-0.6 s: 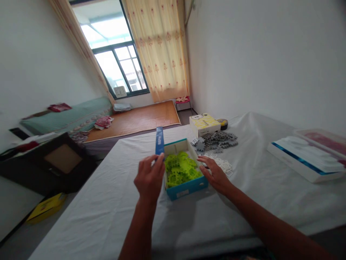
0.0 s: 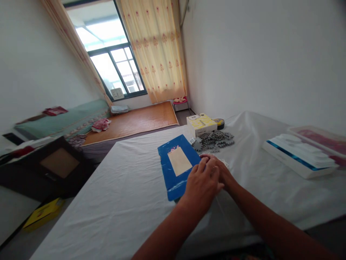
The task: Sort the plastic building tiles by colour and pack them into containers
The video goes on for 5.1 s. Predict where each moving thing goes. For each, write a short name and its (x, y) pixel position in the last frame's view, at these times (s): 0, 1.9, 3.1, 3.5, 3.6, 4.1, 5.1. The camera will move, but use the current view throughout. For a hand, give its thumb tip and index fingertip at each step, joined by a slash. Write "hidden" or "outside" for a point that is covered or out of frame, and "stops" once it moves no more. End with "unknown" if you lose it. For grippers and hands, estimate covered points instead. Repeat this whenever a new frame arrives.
blue shoebox: (181, 168) (262, 117) (262, 120) stops
yellow and white box lid: (202, 123) (202, 123) hidden (193, 124) (188, 126) (166, 146) (150, 147)
white cardboard box base: (204, 131) (204, 131) hidden (195, 132) (191, 134) (172, 155) (169, 155)
left hand: (222, 182)/(219, 169) (172, 164)/(170, 161) (173, 164)/(176, 162) (174, 166)/(179, 163) (173, 166)/(177, 162) (168, 164)/(157, 153) (156, 160)/(145, 152)
right hand: (210, 160)/(202, 157) (278, 110)/(280, 113) unknown

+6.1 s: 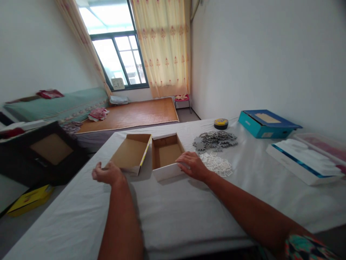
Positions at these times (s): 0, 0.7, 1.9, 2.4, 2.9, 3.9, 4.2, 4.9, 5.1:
white cardboard box base: (168, 157) (170, 157) (174, 157) (174, 157) (175, 157) (178, 157) stops
handful of grey tiles: hidden hidden hidden (220, 137) (225, 137) (178, 158) stops
left hand: (111, 162)/(101, 159) (156, 157)/(156, 147) (159, 156)/(161, 149) (159, 154)/(161, 150) unknown
right hand: (179, 165)/(176, 164) (195, 160)/(192, 153) (203, 142)/(200, 134) (218, 141)/(220, 132) (224, 139)/(223, 132) (206, 143)/(202, 135) (222, 152)/(219, 142) (225, 144)/(223, 140) (226, 140)/(225, 135)

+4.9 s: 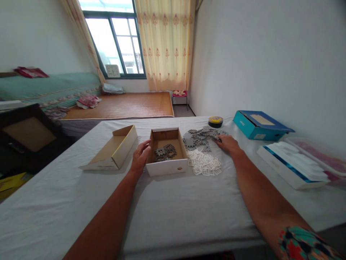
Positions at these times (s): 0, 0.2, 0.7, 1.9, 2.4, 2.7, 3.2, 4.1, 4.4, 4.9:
handful of grey tiles: (217, 138) (221, 136) (174, 140) hidden hidden hidden hidden hidden hidden hidden
handful of grey tiles: hidden hidden hidden (205, 136) (169, 143) hidden hidden hidden hidden hidden
handful of grey tiles: hidden hidden hidden hidden hidden hidden (193, 139) (170, 144) hidden hidden
handful of grey tiles: hidden hidden hidden hidden hidden hidden hidden hidden (197, 145) (194, 139)
right hand: (217, 142)/(216, 138) (219, 138)/(218, 133) (174, 150)/(167, 133) (208, 137)/(203, 132) (185, 131)/(184, 118) (184, 144)/(185, 132) (192, 142)/(191, 137) (175, 138)/(172, 131) (204, 146)/(193, 142) (196, 142)/(192, 141)

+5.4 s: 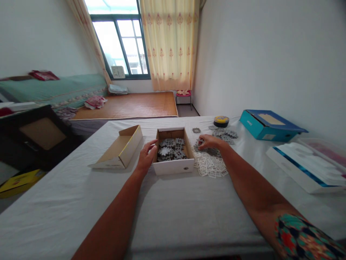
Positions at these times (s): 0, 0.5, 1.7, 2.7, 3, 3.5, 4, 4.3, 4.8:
right hand: (200, 149)/(201, 144) (195, 136)/(194, 132) (217, 139)/(221, 133) (211, 138)/(220, 129) (212, 139)/(217, 135) (213, 145)/(217, 134) (215, 147)/(217, 134) (215, 145)/(216, 138) (216, 143)/(217, 136)

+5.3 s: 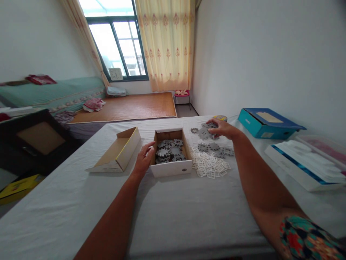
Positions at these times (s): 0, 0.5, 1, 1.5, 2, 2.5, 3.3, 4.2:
handful of grey tiles: (205, 134) (205, 134) (205, 133) (211, 135) (215, 130) (173, 137) hidden hidden
handful of grey tiles: hidden hidden (208, 147) (208, 147) (208, 147) (208, 147) (217, 143) (225, 149)
right hand: (207, 132)/(205, 125) (190, 128)/(190, 117) (201, 139)/(201, 127) (209, 141)/(209, 134) (215, 136)/(213, 129) (175, 138)/(170, 125) (215, 147)/(214, 139) (227, 157)/(223, 149)

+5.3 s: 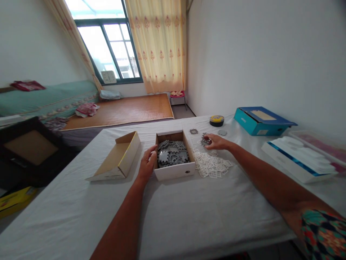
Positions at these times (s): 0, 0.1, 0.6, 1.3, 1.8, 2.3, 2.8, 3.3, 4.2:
yellow and white box lid: (117, 157) (117, 157) (117, 157) (117, 157) (117, 157) (115, 130) (177, 141) (170, 152) (206, 132)
white cardboard box base: (174, 155) (175, 155) (174, 154) (174, 154) (177, 162) (177, 162) (177, 162) (174, 172) (216, 153)
handful of grey tiles: (206, 140) (204, 133) hidden hidden hidden hidden hidden hidden hidden
left hand: (155, 153)/(157, 147) (155, 153)/(158, 147) (155, 153)/(157, 147) (155, 153)/(157, 147) (147, 154)/(150, 147) (103, 150)/(102, 144) (157, 153)/(161, 146) (144, 164)/(147, 161) (202, 158)/(197, 146)
right hand: (204, 147)/(203, 140) (201, 142)/(199, 134) (206, 129)/(206, 126) (192, 136)/(192, 131) (177, 139)/(174, 128) (200, 154)/(194, 147) (201, 156)/(196, 150) (192, 159)/(188, 152) (232, 140)/(230, 131)

